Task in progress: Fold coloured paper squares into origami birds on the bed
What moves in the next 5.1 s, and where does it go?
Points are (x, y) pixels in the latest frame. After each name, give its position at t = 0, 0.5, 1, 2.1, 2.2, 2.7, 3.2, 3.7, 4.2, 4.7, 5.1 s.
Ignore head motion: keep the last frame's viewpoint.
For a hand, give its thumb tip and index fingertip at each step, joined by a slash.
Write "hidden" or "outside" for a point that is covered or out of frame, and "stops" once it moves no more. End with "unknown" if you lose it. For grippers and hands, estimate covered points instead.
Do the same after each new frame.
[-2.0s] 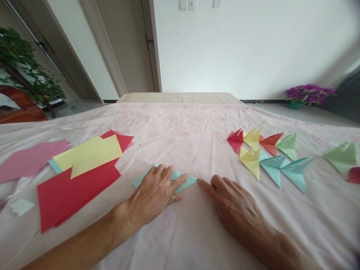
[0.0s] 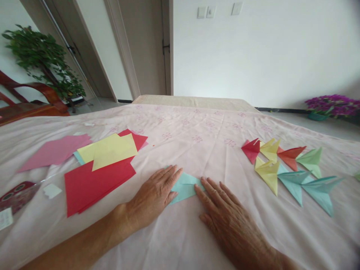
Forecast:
light blue origami paper: (180, 187) (177, 185) (173, 184) (179, 187) (179, 187) (183, 228) outside (182, 236) (191, 249) (189, 246) (186, 244)
left hand: (174, 191)/(184, 171) (169, 191)/(173, 182) (198, 200)/(200, 176) (178, 201)/(175, 173) (177, 201)/(170, 172) (160, 227)/(174, 207) (143, 239)/(154, 269) (163, 189)/(173, 199) outside (148, 234)/(163, 241) (142, 258)/(161, 255)
right hand: (205, 211)/(196, 189) (202, 211)/(197, 188) (199, 212)/(197, 186) (211, 208)/(208, 185) (214, 202)/(209, 182) outside/(218, 231) outside/(201, 219) outside outside outside/(198, 269) outside/(200, 256)

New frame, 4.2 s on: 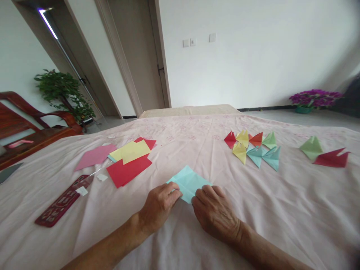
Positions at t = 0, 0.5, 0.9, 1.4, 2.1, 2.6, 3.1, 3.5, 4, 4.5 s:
light blue origami paper: (189, 184) (189, 188) (187, 188) (194, 193) (195, 187) (199, 195) (199, 195) (197, 198) (194, 199) (193, 198)
left hand: (178, 196)/(184, 194) (167, 187)/(175, 189) (165, 198)/(175, 194) (171, 183)/(177, 184) (173, 185)/(178, 186) (183, 199)/(185, 188) (183, 198)/(184, 187) (183, 196)/(184, 181) (178, 191)/(179, 178) (176, 190)/(177, 176)
right hand: (194, 204)/(198, 209) (206, 201)/(194, 196) (210, 203)/(195, 192) (206, 210)/(194, 195) (204, 204)/(195, 195) (206, 177)/(206, 161) (202, 175)/(200, 175) (206, 183)/(193, 179) (209, 190)/(189, 184) (202, 192)/(189, 188)

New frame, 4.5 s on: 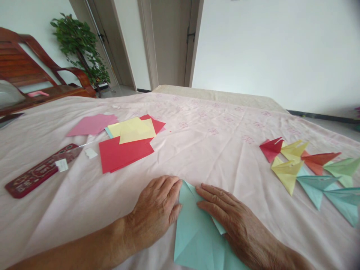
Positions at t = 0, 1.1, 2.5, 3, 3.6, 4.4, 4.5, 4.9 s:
light blue origami paper: (201, 229) (201, 231) (211, 235) (211, 235) (210, 236) (204, 234) (204, 235) (204, 238)
left hand: (178, 203)/(183, 184) (177, 199)/(181, 185) (180, 199)/(188, 183) (179, 198)/(188, 182) (178, 197)/(187, 182) (183, 196)/(183, 193) (183, 197)/(183, 193) (180, 195)/(184, 189)
right hand: (217, 223)/(198, 207) (213, 225)/(197, 207) (236, 211)/(216, 206) (231, 214)/(215, 210) (229, 220)/(213, 212) (234, 238)/(220, 238) (235, 241)/(216, 230) (228, 236)/(200, 207)

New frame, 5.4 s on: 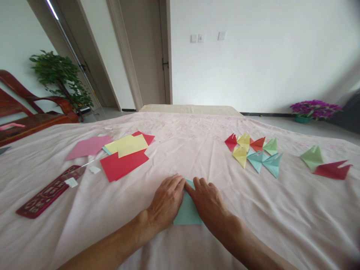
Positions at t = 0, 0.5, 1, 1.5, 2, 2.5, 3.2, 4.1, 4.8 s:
light blue origami paper: (190, 202) (191, 203) (197, 204) (194, 204) (198, 194) (190, 188) (182, 177) (189, 183) (189, 183)
left hand: (181, 190)/(186, 180) (187, 200)/(186, 180) (184, 199)/(182, 178) (178, 198)/(179, 179) (169, 186)/(179, 175) (175, 181)/(169, 170) (181, 166)/(188, 163) (185, 178)/(195, 172) (184, 178)/(194, 179)
right hand: (199, 192)/(186, 185) (202, 194)/(188, 182) (234, 201)/(221, 197) (208, 221)/(200, 198) (230, 192)/(212, 176) (200, 212)/(198, 219) (213, 197)/(200, 188) (215, 199)/(208, 191) (219, 200)/(209, 190)

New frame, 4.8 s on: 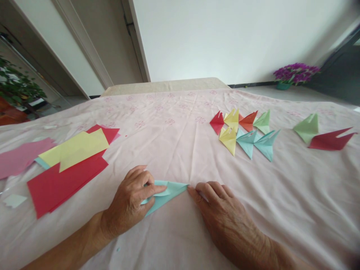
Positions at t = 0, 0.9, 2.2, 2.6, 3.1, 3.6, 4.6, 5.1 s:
light blue origami paper: (160, 194) (156, 194) (156, 196) (155, 192) (154, 189) stops
left hand: (152, 188)/(167, 188) (162, 188)/(174, 186) (162, 184)/(178, 186) (156, 177)/(165, 179) (150, 174)/(161, 173) (148, 173)/(155, 173) (155, 168)/(160, 170) (149, 174)/(157, 173)
right hand: (203, 208)/(190, 196) (204, 208)/(190, 196) (205, 208)/(189, 192) (204, 206)/(190, 192) (211, 204)/(191, 194) stops

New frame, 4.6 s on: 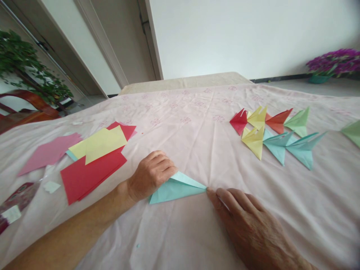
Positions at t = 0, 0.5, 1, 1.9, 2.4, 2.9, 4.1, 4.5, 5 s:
left hand: (173, 169)/(178, 171) (168, 174)/(176, 174) (165, 173)/(173, 172) (178, 194)/(187, 177) (187, 213)/(189, 174) (172, 188)/(180, 170) unknown
right hand: (234, 215)/(212, 198) (235, 216)/(211, 198) (237, 217)/(212, 199) (233, 217)/(211, 199) (233, 216)/(210, 198) (235, 218)/(211, 200) (237, 216)/(212, 199) (233, 214)/(211, 199) (229, 215)/(213, 206)

